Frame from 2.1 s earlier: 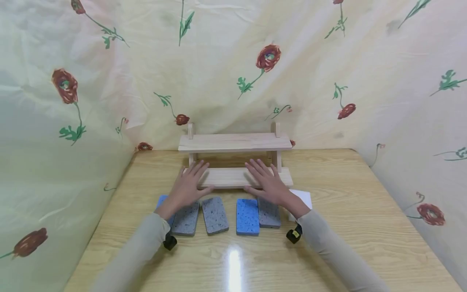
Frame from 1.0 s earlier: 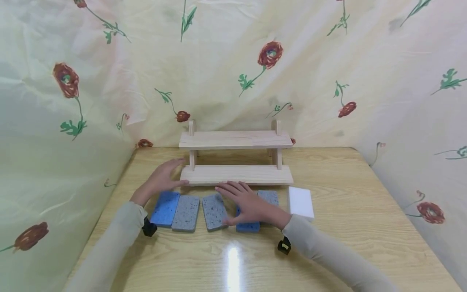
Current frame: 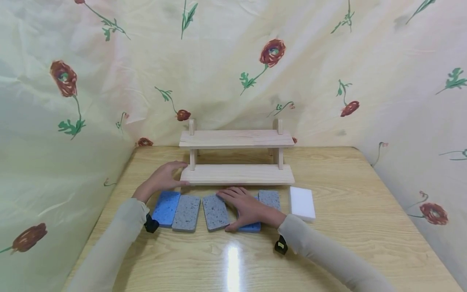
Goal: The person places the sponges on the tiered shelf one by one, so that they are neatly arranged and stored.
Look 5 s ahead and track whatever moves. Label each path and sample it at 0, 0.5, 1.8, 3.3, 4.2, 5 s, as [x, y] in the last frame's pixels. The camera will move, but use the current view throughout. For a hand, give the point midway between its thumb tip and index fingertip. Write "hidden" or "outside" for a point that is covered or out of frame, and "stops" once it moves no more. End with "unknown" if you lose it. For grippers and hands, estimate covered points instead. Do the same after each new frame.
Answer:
gray speckled sponge: [215, 212] [216, 212] [216, 213] [221, 185] [215, 152] [212, 135]
right hand: [228, 211] [228, 210] [230, 210] [235, 184] [229, 152] [225, 136]

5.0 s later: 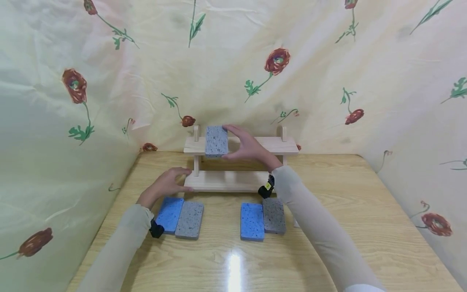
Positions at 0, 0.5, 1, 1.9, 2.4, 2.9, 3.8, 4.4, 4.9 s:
right hand: [230, 142] [225, 141] [223, 141] [223, 141] [222, 142] [221, 142] [227, 155] [235, 172] [247, 186]

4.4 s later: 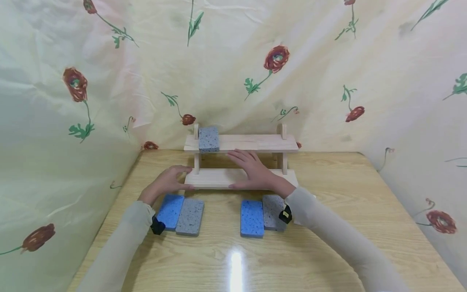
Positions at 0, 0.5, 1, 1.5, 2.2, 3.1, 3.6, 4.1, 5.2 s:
right hand: [235, 170] [246, 184] [259, 202] [263, 213] [264, 218] [263, 218] [262, 217] [261, 217] [256, 217]

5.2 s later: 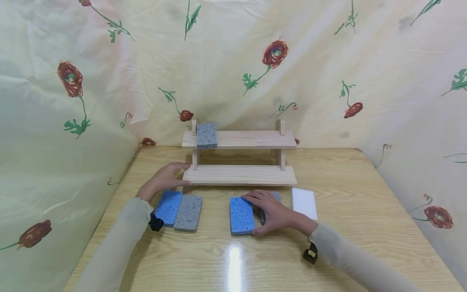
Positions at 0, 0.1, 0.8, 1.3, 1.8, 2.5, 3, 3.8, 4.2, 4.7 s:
blue speckled sponge: [242, 215] [242, 215] [242, 202] [241, 190] [240, 176] [240, 155] [237, 145] [236, 133] stops
right hand: [254, 214] [254, 213] [254, 202] [253, 190] [254, 176] [253, 156] [250, 145] [250, 134] stops

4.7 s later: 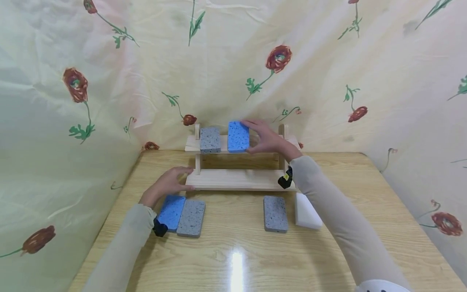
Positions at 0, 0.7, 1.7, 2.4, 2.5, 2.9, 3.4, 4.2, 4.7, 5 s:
right hand: [251, 136] [250, 137] [249, 138] [248, 139] [248, 139] [249, 139] [251, 138] [259, 144] [272, 163] [277, 176]

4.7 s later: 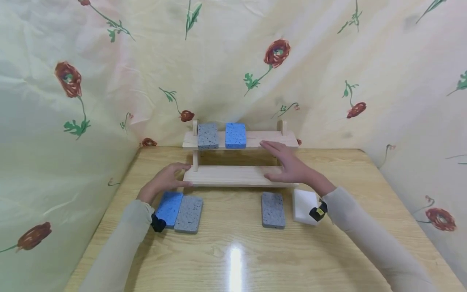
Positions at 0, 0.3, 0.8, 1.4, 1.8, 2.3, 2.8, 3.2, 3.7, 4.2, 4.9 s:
right hand: [270, 160] [275, 173] [277, 193] [280, 205] [282, 209] [283, 211] [284, 211] [284, 211] [284, 211] [283, 212] [280, 213]

